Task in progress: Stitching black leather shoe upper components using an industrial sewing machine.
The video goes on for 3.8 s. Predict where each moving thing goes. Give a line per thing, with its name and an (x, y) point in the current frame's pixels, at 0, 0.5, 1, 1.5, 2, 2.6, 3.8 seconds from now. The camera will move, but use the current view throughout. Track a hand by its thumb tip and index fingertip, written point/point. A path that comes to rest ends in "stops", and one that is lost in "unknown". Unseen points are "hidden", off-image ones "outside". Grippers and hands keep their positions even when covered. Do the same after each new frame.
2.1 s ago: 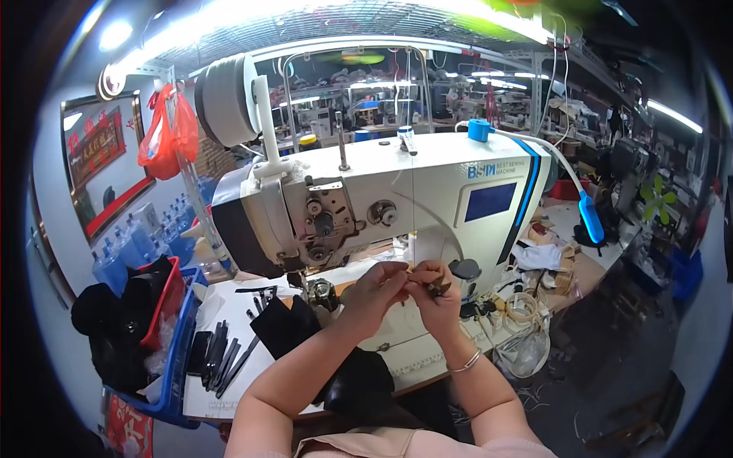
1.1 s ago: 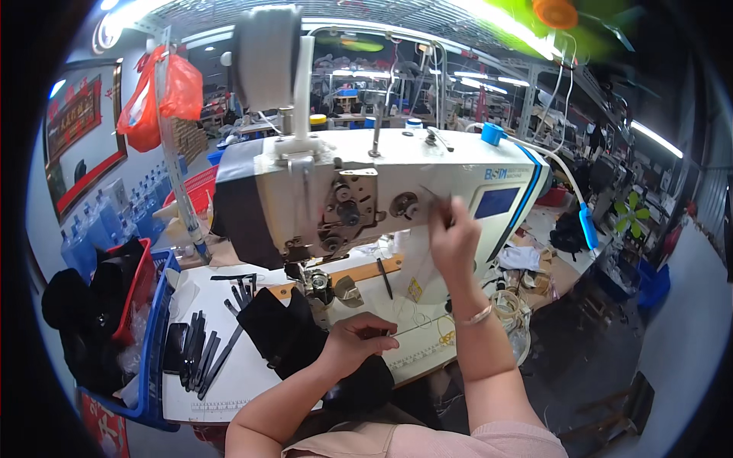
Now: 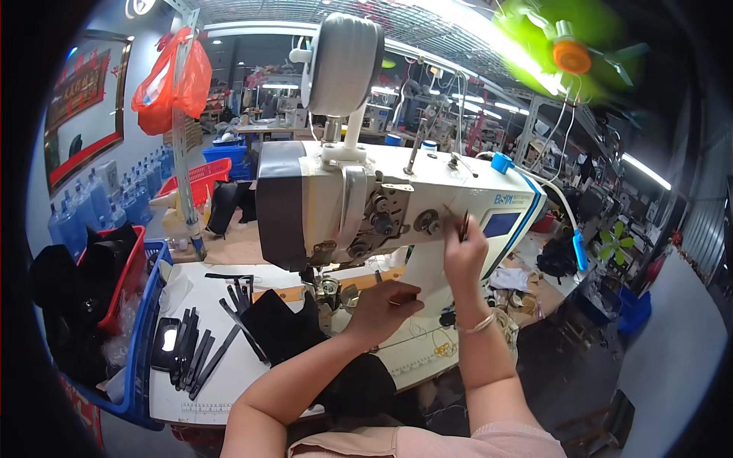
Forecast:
metal thread snips: (462, 227) (454, 231) (446, 236) (419, 310) (435, 337) (388, 341) hidden
small metal bobbin: hidden hidden hidden hidden (412, 335) (360, 334) (284, 351)
left hand: (420, 310)/(414, 296) (406, 316)/(406, 303) (390, 321)/(393, 306) (391, 323)/(395, 294) (385, 330)/(387, 325) (353, 339)/(357, 323) (279, 349)/(276, 332)
right hand: (447, 223)/(447, 226) (450, 238)/(431, 256) (432, 237)/(426, 251) (403, 312)/(405, 307) (413, 335)/(414, 327) (363, 339)/(366, 321) (343, 341)/(337, 319)

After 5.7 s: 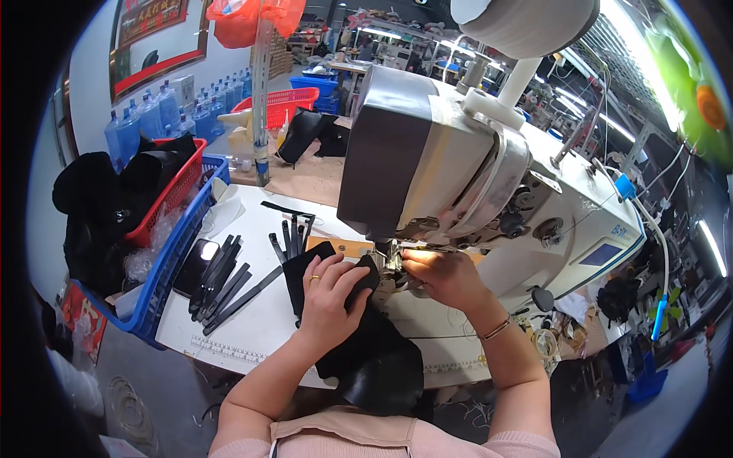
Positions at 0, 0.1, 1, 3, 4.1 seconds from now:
black leather boot upper: (361, 341) (360, 342) (356, 338) (345, 329) (334, 326)
left hand: (362, 292)/(364, 269) (363, 291)/(363, 267) (368, 272)/(361, 251) (355, 256)/(348, 234) (345, 240)/(349, 229)
right hand: (415, 275)/(405, 262) (414, 275)/(404, 261) (603, 307)/(604, 299) (543, 299)/(540, 291) (440, 358)/(395, 329)

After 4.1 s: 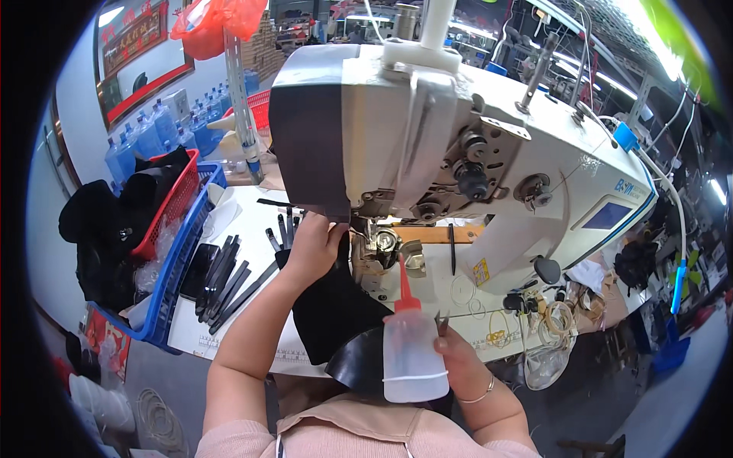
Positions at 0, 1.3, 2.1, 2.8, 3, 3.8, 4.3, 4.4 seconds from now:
black leather boot upper: (338, 315) (352, 317) (352, 317) (352, 317) (352, 317) (336, 321) (350, 335) (351, 336)
metal thread snips: (441, 326) hidden hidden hidden hidden hidden hidden (385, 292)
clear oil bottle with red nozzle: (412, 349) (413, 322) (434, 312) (589, 269) hidden hidden hidden hidden
metal bobbin housing cover: (413, 256) (413, 256) (413, 256) (413, 256) (413, 256) (394, 241) stops
left hand: (341, 228)/(343, 216) (333, 312)/(331, 307) (334, 338)/(331, 333) (298, 313)/(297, 308) (318, 295)/(311, 279) (326, 259)/(331, 252) (349, 267)/(357, 258) (352, 269)/(361, 259)
right hand: (437, 342)/(396, 314) (433, 302)/(397, 306) (465, 303)/(415, 282) (575, 269)/(594, 264) (567, 274)/(573, 260) (408, 263)/(417, 235) (379, 278)/(384, 270) (366, 287)/(368, 285)

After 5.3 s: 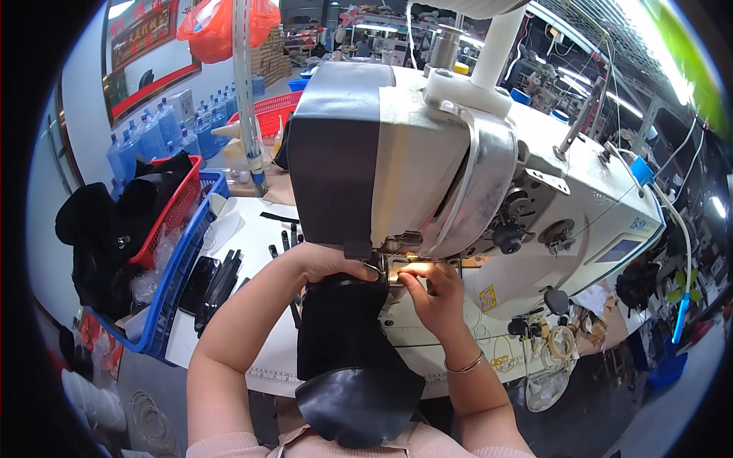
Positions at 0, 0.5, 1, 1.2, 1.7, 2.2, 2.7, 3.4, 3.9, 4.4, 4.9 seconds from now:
black leather boot upper: (348, 349) (346, 348) (346, 350) (340, 347) (348, 344) (343, 335) (347, 348) (346, 353) (347, 351) (345, 350) (352, 348)
left hand: (372, 278)/(382, 257) (374, 277)/(385, 254) (373, 278)/(377, 248) (364, 296)/(366, 251) (354, 305)/(352, 282) (367, 275)/(372, 268) (368, 275)/(375, 266) (369, 277)/(376, 262) (371, 277)/(380, 256) (373, 278)/(381, 261) (373, 273)/(380, 254)
right hand: (402, 277)/(405, 271) (399, 284)/(402, 274) (396, 287)/(398, 281) (398, 289)/(398, 283) (394, 287)/(395, 279) (395, 287)/(394, 272) (395, 289)/(397, 269) (392, 290)/(394, 272) (395, 292)/(395, 273) (402, 295)/(399, 273) (403, 288)/(397, 266)

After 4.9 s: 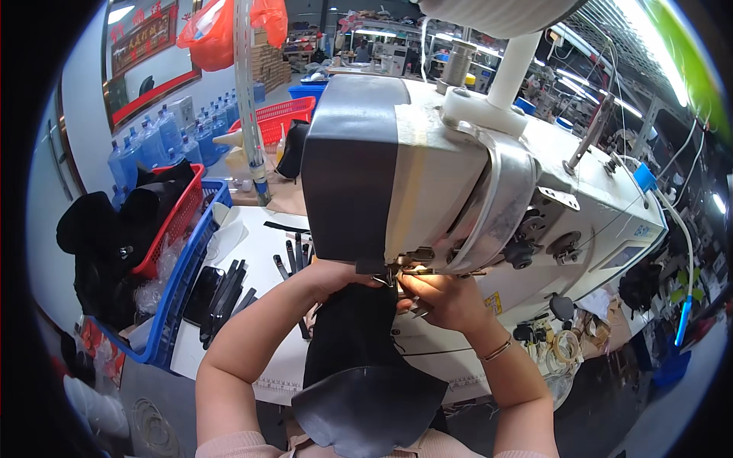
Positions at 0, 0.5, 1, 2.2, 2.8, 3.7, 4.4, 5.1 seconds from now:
black leather boot upper: (359, 357) (358, 357) (357, 360) (357, 363) (356, 357) (335, 395) (327, 408) (325, 408)
metal thread snips: (418, 311) hidden hidden hidden hidden (392, 351) (355, 345) (345, 352)
left hand: (380, 283)/(386, 263) (381, 262)/(385, 255) (380, 282)/(387, 262) (376, 291)/(381, 274) (377, 281)/(381, 265) (333, 337)/(341, 327) (328, 354)/(335, 343) (321, 346)/(330, 342)
right hand: (410, 298)/(404, 276) (422, 308)/(422, 282) (557, 301)/(557, 304) (552, 310)/(557, 301) (546, 328)/(550, 321) (390, 358)/(385, 338) (362, 357)/(360, 341) (359, 350)/(359, 335)

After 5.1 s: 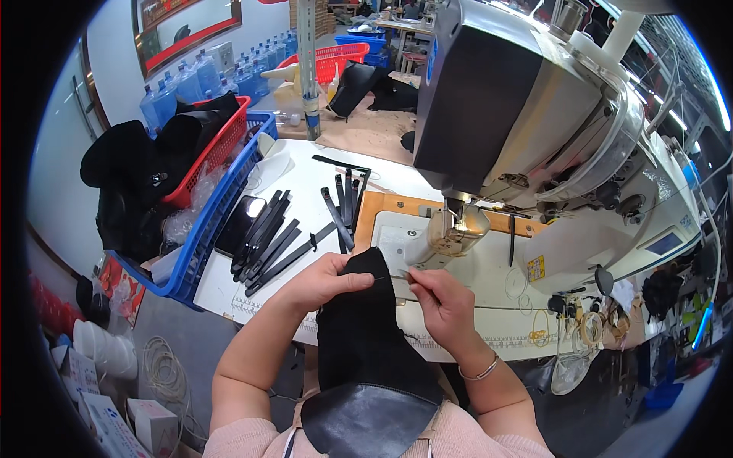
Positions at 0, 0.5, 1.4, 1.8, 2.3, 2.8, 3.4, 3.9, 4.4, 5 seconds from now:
black leather boot upper: (363, 349) (364, 351) (369, 361) (368, 369) (365, 359) (330, 321) (378, 250) (381, 254) (397, 252) (396, 247)
metal thread snips: (394, 290) (385, 294) (427, 293) (404, 316) (433, 273) (420, 282) (496, 304) (463, 283) (446, 299) (441, 292)
left hand: (370, 281)/(378, 278) (367, 280)/(375, 277) (362, 331)/(376, 328) (364, 339)/(375, 338) (355, 313)/(351, 302) (322, 229)/(335, 250) (340, 240)/(365, 247) (321, 277)/(346, 270) (359, 249)/(359, 236) (340, 233)/(354, 232)
right hand: (409, 289)/(412, 272) (396, 304)/(393, 289) (431, 296)/(429, 277) (404, 322)/(404, 310) (432, 283)/(431, 273) (392, 305)/(398, 247) (471, 302)/(469, 287) (442, 269)/(437, 259) (416, 304)/(424, 290) (423, 288)/(424, 286)

